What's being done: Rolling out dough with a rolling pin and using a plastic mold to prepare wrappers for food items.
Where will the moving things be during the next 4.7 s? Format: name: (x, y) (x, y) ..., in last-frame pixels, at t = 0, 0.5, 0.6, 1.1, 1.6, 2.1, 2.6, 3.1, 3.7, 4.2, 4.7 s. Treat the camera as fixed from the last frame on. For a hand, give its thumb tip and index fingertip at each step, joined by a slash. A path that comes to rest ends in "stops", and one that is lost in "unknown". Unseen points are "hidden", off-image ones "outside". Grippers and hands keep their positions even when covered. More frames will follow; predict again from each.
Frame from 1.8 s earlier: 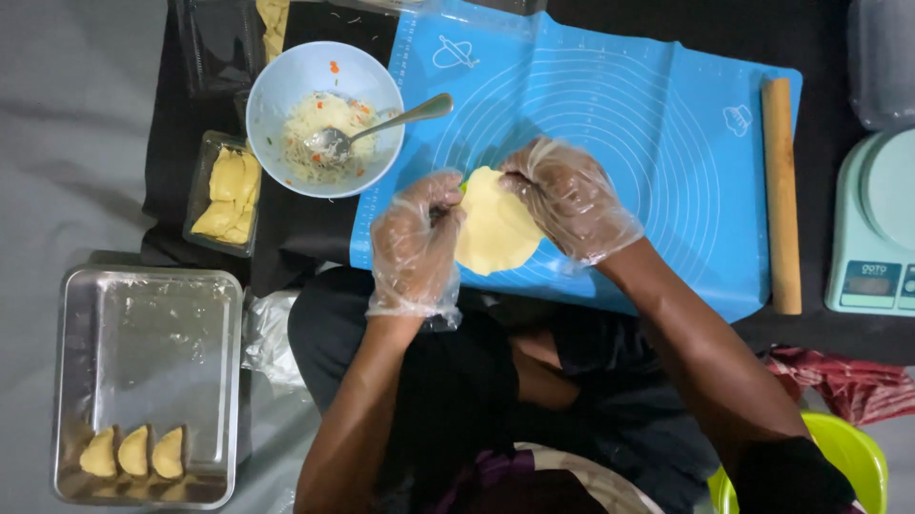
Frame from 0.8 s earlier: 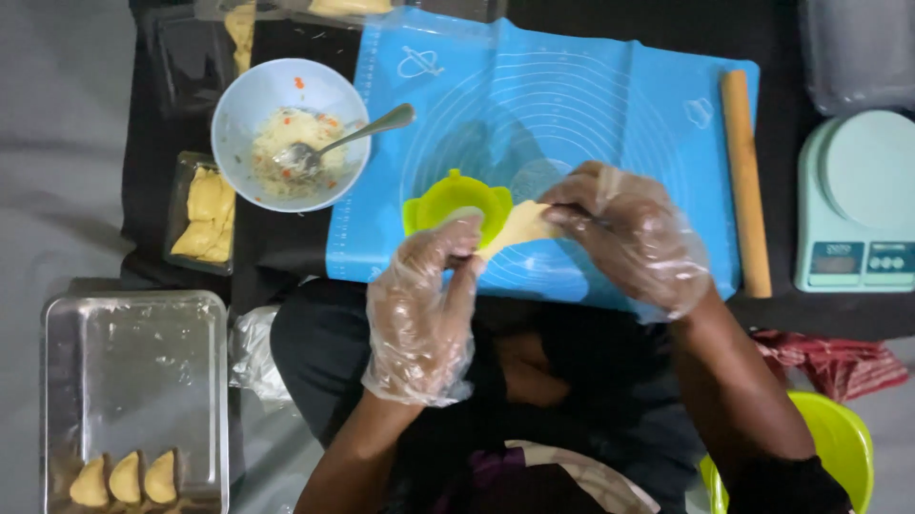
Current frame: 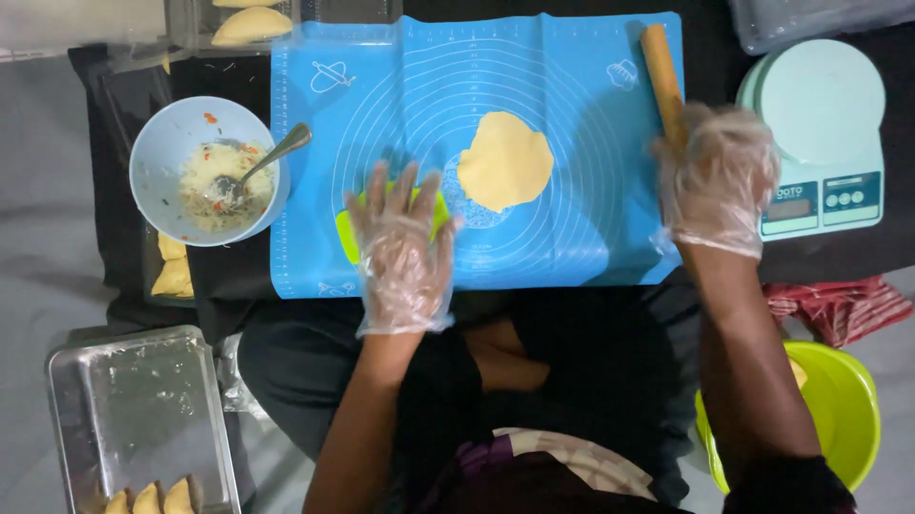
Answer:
wooden rolling pin: (675, 126) (574, 217) (571, 220) (601, 223) (566, 224) (595, 217) (508, 236) (482, 228) (496, 243) (474, 251) (477, 258)
lime green plastic dumpling mold: (389, 223) (351, 209) stops
left hand: (455, 215)/(435, 171) (514, 187)/(508, 135) (563, 164)/(549, 112) (659, 143)/(644, 75) (615, 144)/(585, 97) (675, 142)/(675, 95) (583, 171)/(551, 106) (522, 159)/(492, 98) (545, 166)/(519, 101) (467, 214)/(423, 160) (478, 293)/(478, 284)
right hand: (656, 140)/(682, 122) (582, 256)/(588, 228) (577, 258)/(585, 236) (613, 265)/(610, 241) (584, 269)/(592, 271) (608, 252)/(595, 276) (497, 301)/(484, 288) (457, 289)/(452, 303) (470, 296)/(463, 310) (443, 313)/(445, 328) (490, 285)/(507, 290)

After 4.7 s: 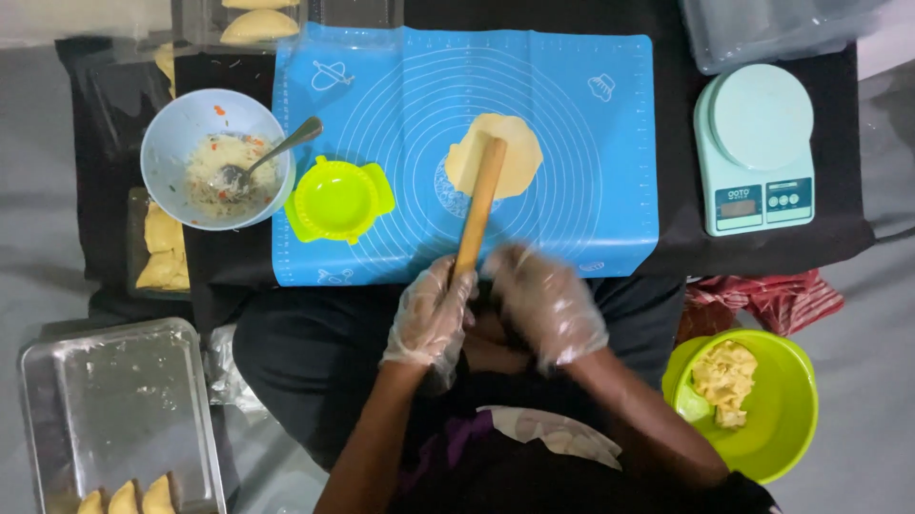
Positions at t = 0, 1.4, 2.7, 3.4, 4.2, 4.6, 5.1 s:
wooden rolling pin: (469, 243) (442, 210) (426, 203) (457, 214) (475, 223) (476, 217) (518, 231)
left hand: (470, 275)/(469, 269) (424, 267)/(434, 281) (415, 267)/(417, 280) (436, 277)/(427, 284) (472, 293)/(465, 301) (479, 287)/(472, 298) (510, 299)/(503, 305)
right hand: (484, 265)/(498, 272) (414, 104)/(416, 30) (373, 62)/(385, 20) (424, 125)/(435, 48) (479, 112)/(505, 41) (437, 138)/(439, 61) (522, 122)/(559, 50)

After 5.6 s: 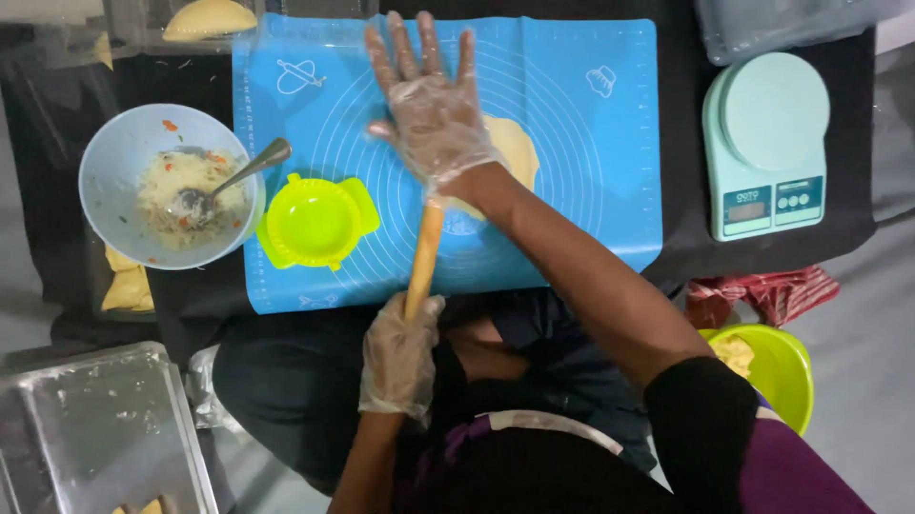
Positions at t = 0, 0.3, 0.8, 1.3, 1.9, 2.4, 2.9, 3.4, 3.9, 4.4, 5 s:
wooden rolling pin: (432, 221) (413, 227) (476, 211) (583, 206) (594, 196) (588, 223) (560, 204) (571, 199) (491, 253) (444, 212) (445, 217)
left hand: (434, 305)/(437, 313) (415, 313)/(427, 321) (561, 316)/(550, 311) (583, 187)/(569, 130) (654, 133)/(660, 67) (578, 124)/(634, 91) (597, 142)/(567, 102) (674, 167)/(669, 110) (484, 294)/(474, 263) (436, 281)/(412, 270) (416, 296)/(419, 288)
right hand: (373, 122)/(371, 31) (358, 108)/(380, 30) (489, 264)/(527, 252) (588, 243)/(594, 227) (599, 236)/(619, 247) (602, 258)/(592, 279) (580, 247)/(588, 262) (592, 282)/(580, 285) (529, 282)/(527, 263) (395, 120)/(400, 36) (405, 64)/outside

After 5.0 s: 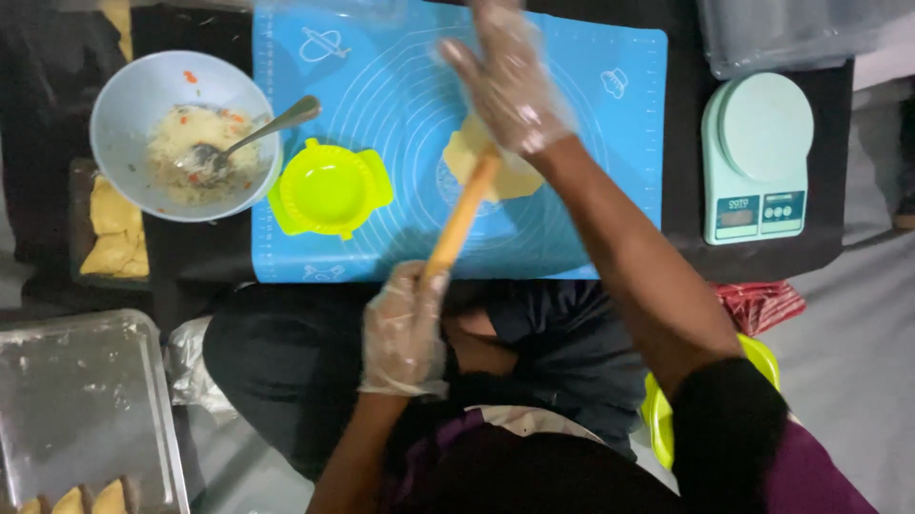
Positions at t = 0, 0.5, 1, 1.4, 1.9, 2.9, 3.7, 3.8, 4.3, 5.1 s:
wooden rolling pin: (467, 207) (460, 205) (470, 213) (451, 231) (460, 234) (465, 223) (530, 238) (513, 240) (427, 216) (584, 224)
left hand: (435, 283)/(434, 276) (445, 300)/(426, 293) (422, 301)/(441, 308) (410, 311)/(414, 312) (436, 301)/(419, 294) (460, 312)/(444, 306) (519, 330)/(508, 330) (507, 322)/(498, 318) (412, 284)/(427, 297) (585, 309)/(554, 300)
right hand: (440, 51)/outside (382, 118)/(403, 10) (425, 121)/(442, 16) (375, 151)/(389, 44) (377, 118)/(387, 12) (456, 110)/(490, 86) (551, 172)/(597, 92) (521, 152)/(559, 75) (349, 126)/(369, 14) (582, 207)/(668, 133)

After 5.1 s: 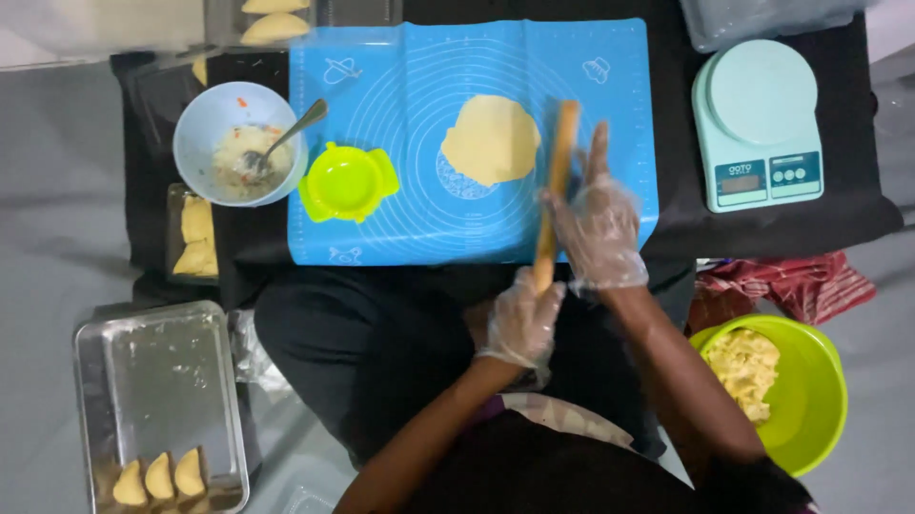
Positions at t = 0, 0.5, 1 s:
wooden rolling pin: (552, 211) (567, 193) (634, 135)
left hand: (562, 290)/(540, 288) (565, 290)/(540, 276) (385, 216)/(366, 206)
right hand: (545, 195)/(608, 122) (559, 207)/(581, 159) (627, 151)/(646, 117)

